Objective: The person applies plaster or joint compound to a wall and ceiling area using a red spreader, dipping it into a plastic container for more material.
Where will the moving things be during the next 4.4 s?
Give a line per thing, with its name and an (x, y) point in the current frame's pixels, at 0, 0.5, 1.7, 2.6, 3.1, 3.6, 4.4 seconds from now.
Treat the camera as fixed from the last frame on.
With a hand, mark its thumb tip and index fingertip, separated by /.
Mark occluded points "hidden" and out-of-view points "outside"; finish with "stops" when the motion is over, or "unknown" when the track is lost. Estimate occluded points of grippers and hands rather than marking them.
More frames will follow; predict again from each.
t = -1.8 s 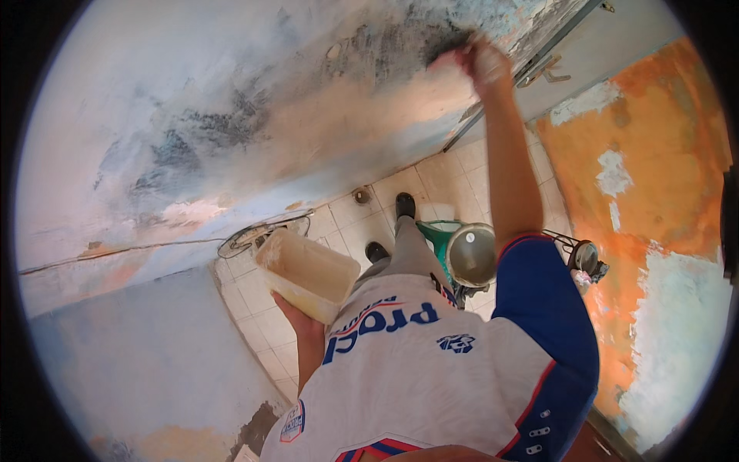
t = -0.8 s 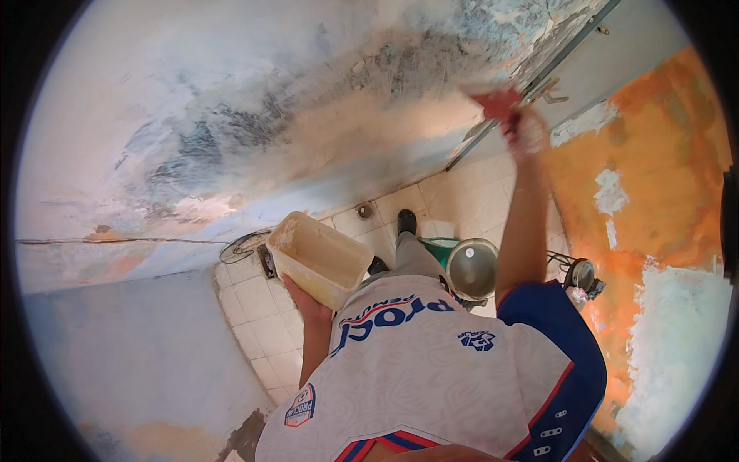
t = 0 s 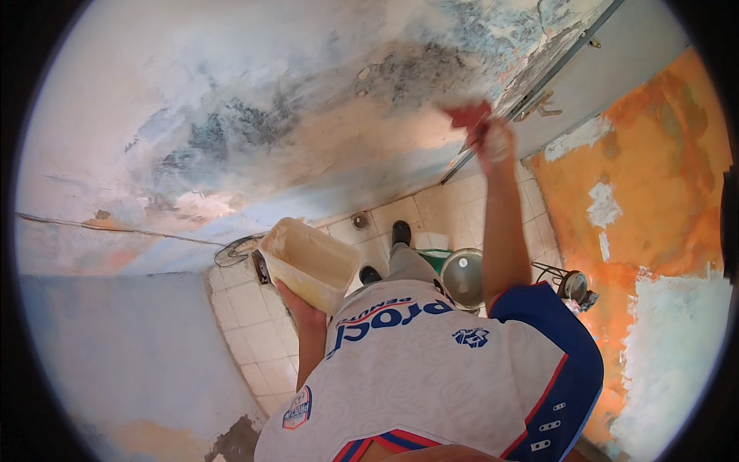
red plastic spreader: (466, 114) (409, 136) (416, 154) (452, 87) (416, 129) (416, 172) (410, 141)
right hand: (485, 113)/(476, 118) (425, 120)/(417, 126) (427, 143)/(417, 150) (475, 90)/(464, 94) (436, 117)/(431, 123) (426, 154)/(421, 162) (425, 135)/(421, 141)

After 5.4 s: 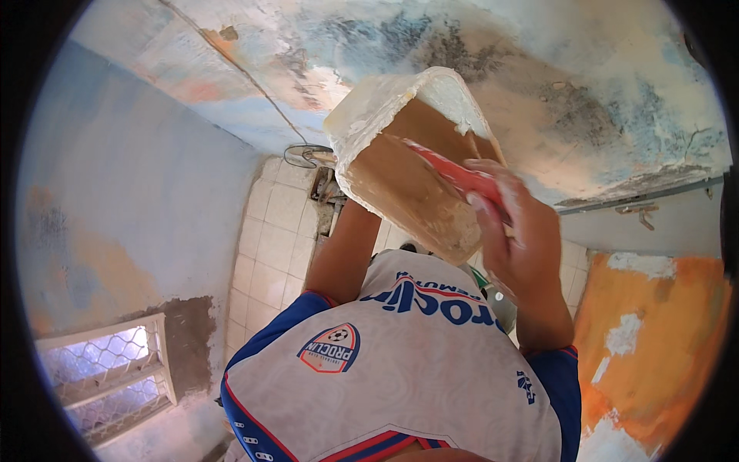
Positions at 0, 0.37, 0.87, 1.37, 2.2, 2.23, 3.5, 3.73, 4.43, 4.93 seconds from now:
red plastic spreader: (453, 172) (416, 169) (435, 176) (422, 192) (489, 177) (494, 174) (560, 191) (547, 200) (586, 170) (597, 149)
rectangular plastic plaster container: (413, 159) (406, 168) (412, 175) (414, 182) (418, 173) (421, 172) (471, 191) (444, 194) (408, 195) (401, 197)
left hand: (341, 133)/(383, 110) (329, 145)/(370, 117) (340, 149)/(384, 124) (340, 154)/(385, 129) (353, 155)/(394, 130) (354, 155)/(394, 130) (436, 167)/(463, 168) (409, 172)/(433, 172) (375, 183)/(400, 179) (370, 187)/(395, 183)
right hand: (477, 198)/(481, 169) (442, 187)/(432, 159) (451, 194)/(443, 170) (435, 206)/(431, 185) (511, 180)/(508, 157) (517, 177)/(514, 156) (569, 204)/(570, 188) (552, 206)/(553, 198) (600, 175)/(596, 168) (609, 152)/(603, 145)

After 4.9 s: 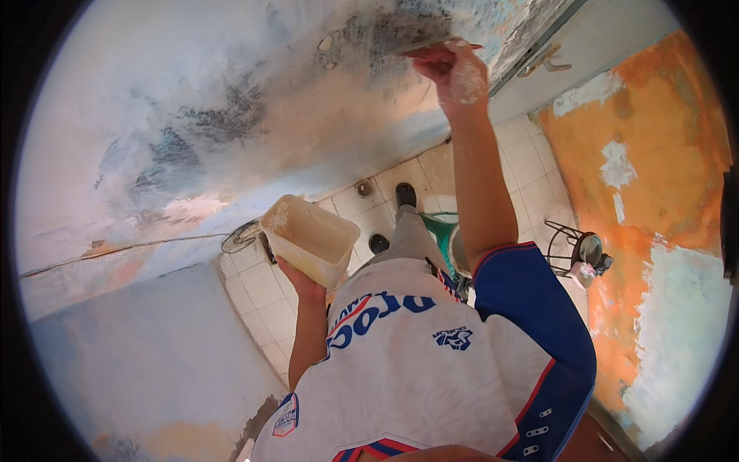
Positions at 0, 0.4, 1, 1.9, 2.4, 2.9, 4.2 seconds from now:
red plastic spreader: (435, 52) (421, 81) (422, 124) (425, 66) (423, 68) (397, 88) (413, 51)
right hand: (451, 43)/(439, 42) (434, 67)/(427, 74) (428, 108)/(421, 116) (449, 68)/(440, 59) (445, 68)/(434, 66) (410, 75)/(406, 74) (429, 41)/(419, 41)

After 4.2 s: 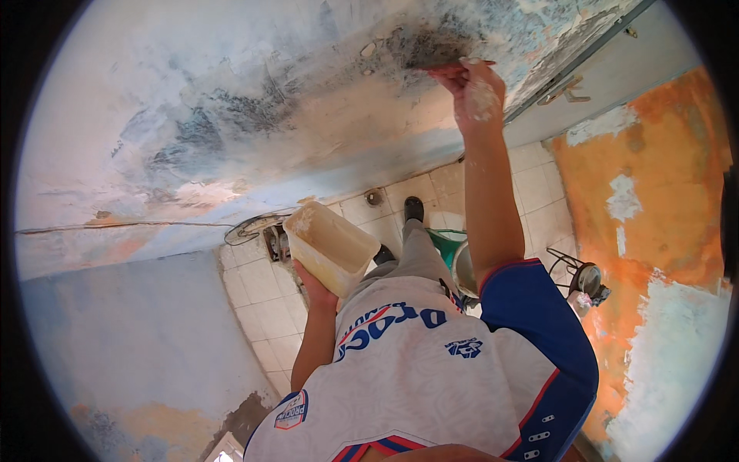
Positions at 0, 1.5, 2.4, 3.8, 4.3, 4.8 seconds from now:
red plastic spreader: (448, 69) (434, 125) (414, 143) (433, 137) (442, 149) (449, 51)
right hand: (464, 62)/(454, 60) (448, 129)/(446, 123) (422, 135)/(417, 135) (440, 130)/(433, 127) (456, 143)/(448, 140) (483, 48)/(467, 51)

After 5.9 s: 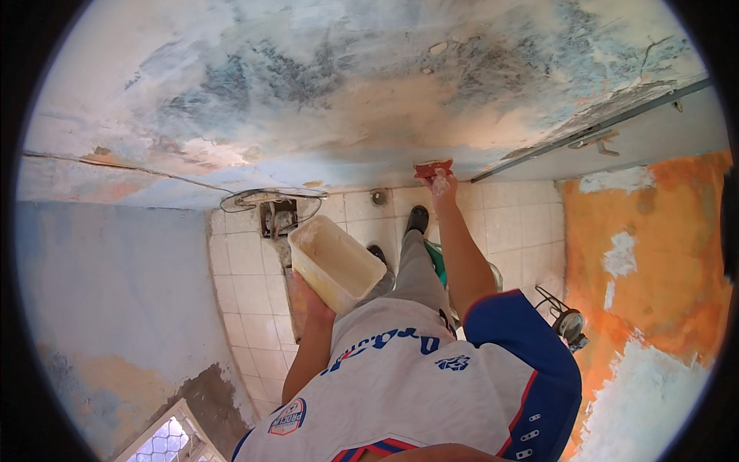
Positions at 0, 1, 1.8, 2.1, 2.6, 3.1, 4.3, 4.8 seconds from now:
red plastic spreader: (433, 170) (454, 116) (478, 159) (561, 91) (470, 175) (544, 102) (469, 163) (536, 93)
rectangular plastic plaster container: (336, 263) (324, 260) (323, 251) (320, 225) (320, 242) (314, 252) (326, 248) (319, 229)
left hand: (296, 272)/(316, 254) (287, 269)/(305, 250) (286, 252)/(312, 236) (285, 230)/(311, 212) (281, 245)/(308, 228) (280, 255)/(304, 237) (288, 247)/(314, 232) (279, 238)/(302, 218)
right hand: (439, 167)/(436, 164) (470, 112)/(466, 111) (482, 161)/(487, 163) (577, 97)/(583, 99) (478, 171)/(482, 173) (564, 118)/(558, 110) (473, 154)/(472, 157) (556, 117)/(555, 113)

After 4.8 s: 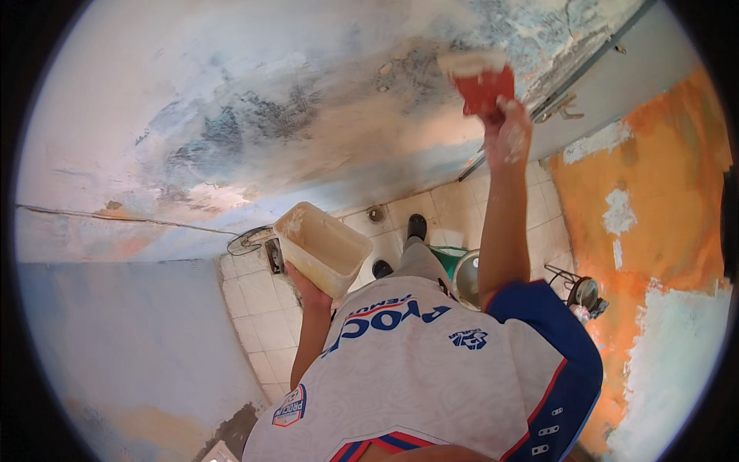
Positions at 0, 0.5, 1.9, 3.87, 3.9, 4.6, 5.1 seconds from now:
red plastic spreader: (479, 83) (413, 152) (400, 185) (343, 303) (339, 304) (217, 314) (216, 298)
rectangular plastic plaster container: (322, 248) (320, 272) (326, 273) (331, 271) (328, 273) hidden hidden
left hand: (288, 263)/(305, 242) (286, 284)/(304, 264) (293, 287)/(308, 266) (262, 317)/(263, 259) (260, 318)/(261, 261) unknown
right hand: (502, 99)/(501, 95) (420, 143)/(417, 143) (406, 180)/(407, 177) (360, 307)/(335, 294) (356, 309)/(331, 297) (235, 319)/(219, 307) (236, 309)/(216, 292)

